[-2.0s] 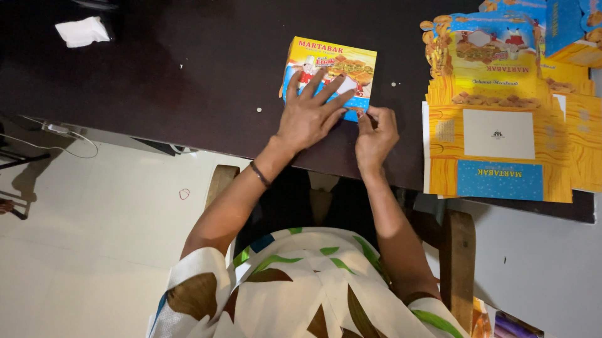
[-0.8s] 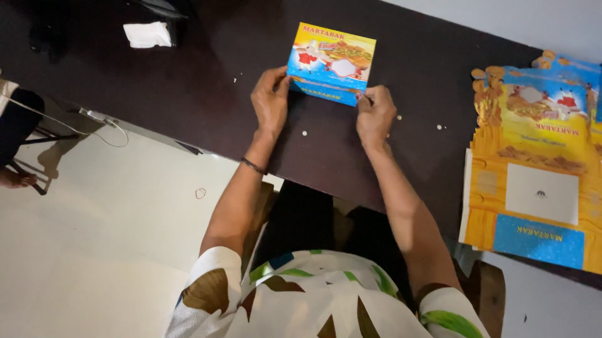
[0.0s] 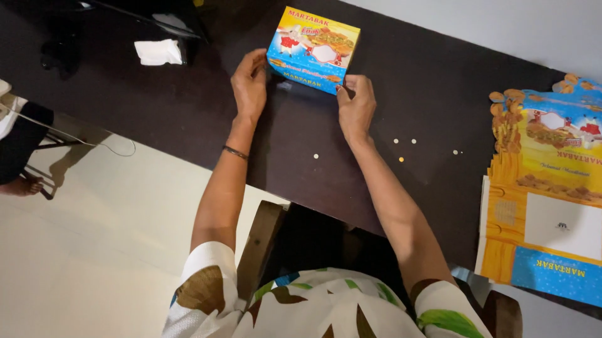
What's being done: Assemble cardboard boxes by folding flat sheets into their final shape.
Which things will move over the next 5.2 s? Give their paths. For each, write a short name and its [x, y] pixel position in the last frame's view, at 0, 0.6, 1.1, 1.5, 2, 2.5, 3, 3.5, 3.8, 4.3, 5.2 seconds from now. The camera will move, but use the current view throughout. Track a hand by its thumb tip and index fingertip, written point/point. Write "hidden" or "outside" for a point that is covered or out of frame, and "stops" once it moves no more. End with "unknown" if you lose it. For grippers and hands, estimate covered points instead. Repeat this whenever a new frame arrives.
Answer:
yellow and blue martabak box: [313, 50] [319, 48] [321, 67] [308, 79] [304, 91] [304, 91] [299, 94] [301, 89] [298, 90] [309, 91] [314, 91]
left hand: [260, 73]/[266, 51] [349, 86]/[344, 54] [349, 96]/[348, 74] [339, 103]/[333, 78] [377, 189]/[382, 175] [347, 181]/[349, 165] [309, 117]/[315, 94] [303, 113]/[318, 99] [248, 95]/[247, 83] [272, 82]/[264, 89] [272, 85]/[271, 90]
right hand: [341, 88]/[346, 82] [376, 121]/[387, 107] [450, 241]/[458, 225] [565, 262]/[586, 251] [511, 174]/[557, 165] [505, 175]/[540, 168] [502, 190]/[540, 175] [506, 190]/[537, 177] [501, 185]/[534, 173] [362, 99]/[380, 75] [333, 108]/[342, 82]

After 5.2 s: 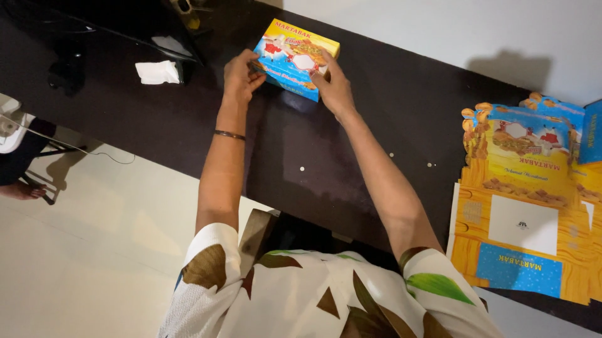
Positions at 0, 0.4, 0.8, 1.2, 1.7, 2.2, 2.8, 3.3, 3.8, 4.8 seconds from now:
left hand: [256, 54]/[256, 59] [261, 61]/[259, 63] [258, 53]/[256, 51] [295, 58]/[297, 37] [303, 85]/[309, 61] [292, 88]/[298, 63] [290, 93]/[298, 69] [289, 87]/[296, 67] [288, 87]/[296, 69] [291, 90]/[298, 73]
right hand: [313, 73]/[321, 49] [320, 76]/[327, 52] [359, 67]/[373, 46] [386, 103]/[393, 85] [348, 107]/[347, 97] [327, 83]/[326, 86] [329, 86]/[329, 85] [327, 83]/[328, 82] [323, 90]/[326, 86] [320, 96]/[326, 94]

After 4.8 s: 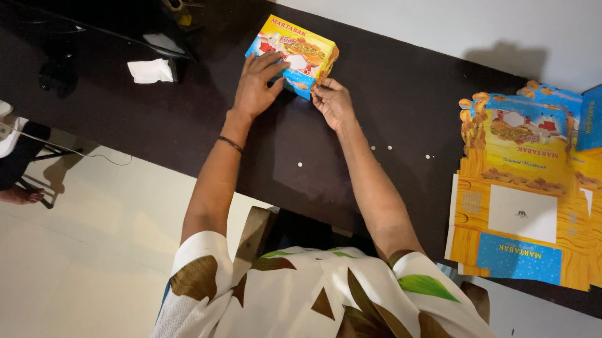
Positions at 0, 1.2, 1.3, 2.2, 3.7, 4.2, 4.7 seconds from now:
yellow and blue martabak box: [293, 55] [267, 29] [263, 28] [285, 7] [310, 13] [330, 12] [330, 12]
die-cut martabak cardboard sheet: [523, 189] [519, 164] [511, 157] [518, 143] [585, 174] [591, 174] [499, 136]
left hand: [283, 80]/[289, 63] [260, 55]/[266, 31] [258, 56]/[266, 33] [337, 130]/[348, 123] [280, 33]/[275, 28] [346, 73]/[353, 65] [383, 102]/[376, 85]
right hand: [313, 87]/[318, 84] [540, 132]/[545, 124] [537, 132]/[554, 125] [435, 148]/[451, 133] [559, 172]/[551, 187] outside [570, 141]/[559, 144]

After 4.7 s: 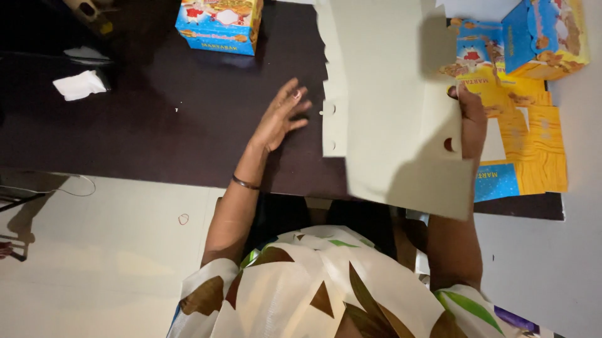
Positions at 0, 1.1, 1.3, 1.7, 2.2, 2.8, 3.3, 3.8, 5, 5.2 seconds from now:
die-cut martabak cardboard sheet: [395, 99] [329, 102] [328, 104] [328, 105] [326, 101] [325, 102] [326, 96] [324, 99] [339, 87] [339, 84]
left hand: [298, 94]/[295, 80] [288, 133]/[288, 105] [311, 152]/[307, 117] [325, 167]/[316, 129] [261, 147]/[253, 125] [281, 178]/[262, 155] [300, 169]/[272, 134] [295, 176]/[301, 163] [291, 133]/[289, 126] [299, 129]/[295, 122]
right hand: [458, 89]/[452, 94] [381, 138]/[385, 114] [351, 156]/[354, 124] [327, 170]/[341, 133] [378, 150]/[400, 126] [377, 172]/[390, 155] [372, 161]/[391, 140] [362, 165]/[360, 150] [343, 162]/[346, 143] [349, 153]/[354, 135]

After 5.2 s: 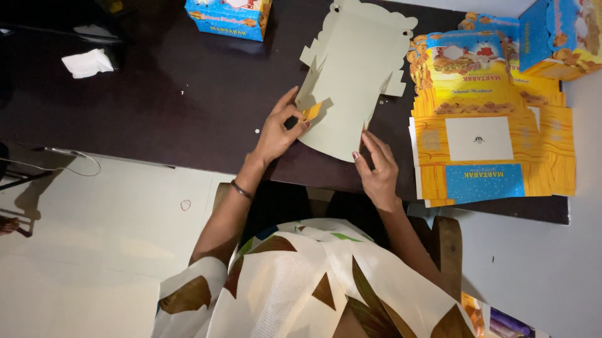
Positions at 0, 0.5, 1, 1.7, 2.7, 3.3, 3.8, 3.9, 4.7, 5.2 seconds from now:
die-cut martabak cardboard sheet: [352, 80] [358, 76] [358, 67] [352, 62] [350, 72] stops
left hand: [308, 125]/[304, 117] [311, 112]/[310, 106] [315, 93]/[302, 88] [312, 79]/[315, 73] [369, 141]/[362, 123] [368, 130]/[352, 141] [364, 125]/[360, 130] [362, 125]/[360, 130] [364, 132]/[374, 124] [364, 133]/[373, 121]
right hand: [357, 152]/[364, 134] [370, 136]/[379, 121] [390, 112]/[402, 101] [383, 93]/[384, 79] [369, 109]/[371, 98] [377, 115]/[379, 99] [380, 128]/[396, 105] [380, 128]/[395, 107] [375, 124]/[389, 113] [372, 124]/[385, 112]

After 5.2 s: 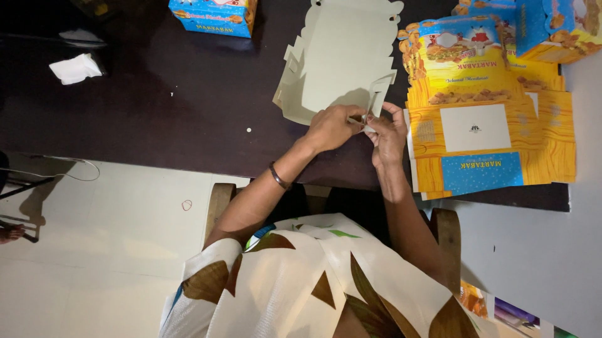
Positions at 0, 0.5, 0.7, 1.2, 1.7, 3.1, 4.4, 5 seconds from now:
left hand: [359, 126]/[368, 112] [355, 124]/[365, 110] [357, 123]/[365, 110] [353, 124]/[365, 111] [354, 124]/[366, 110] [361, 122]/[365, 110] [289, 94]/[294, 79] [282, 96]/[290, 89]
right hand: [367, 116]/[381, 103] [372, 122]/[374, 124] [370, 121]/[370, 122] [364, 119]/[365, 119] [364, 119]/[363, 119] [368, 128]/[366, 112] [372, 119]/[379, 102] [343, 132]/[351, 110]

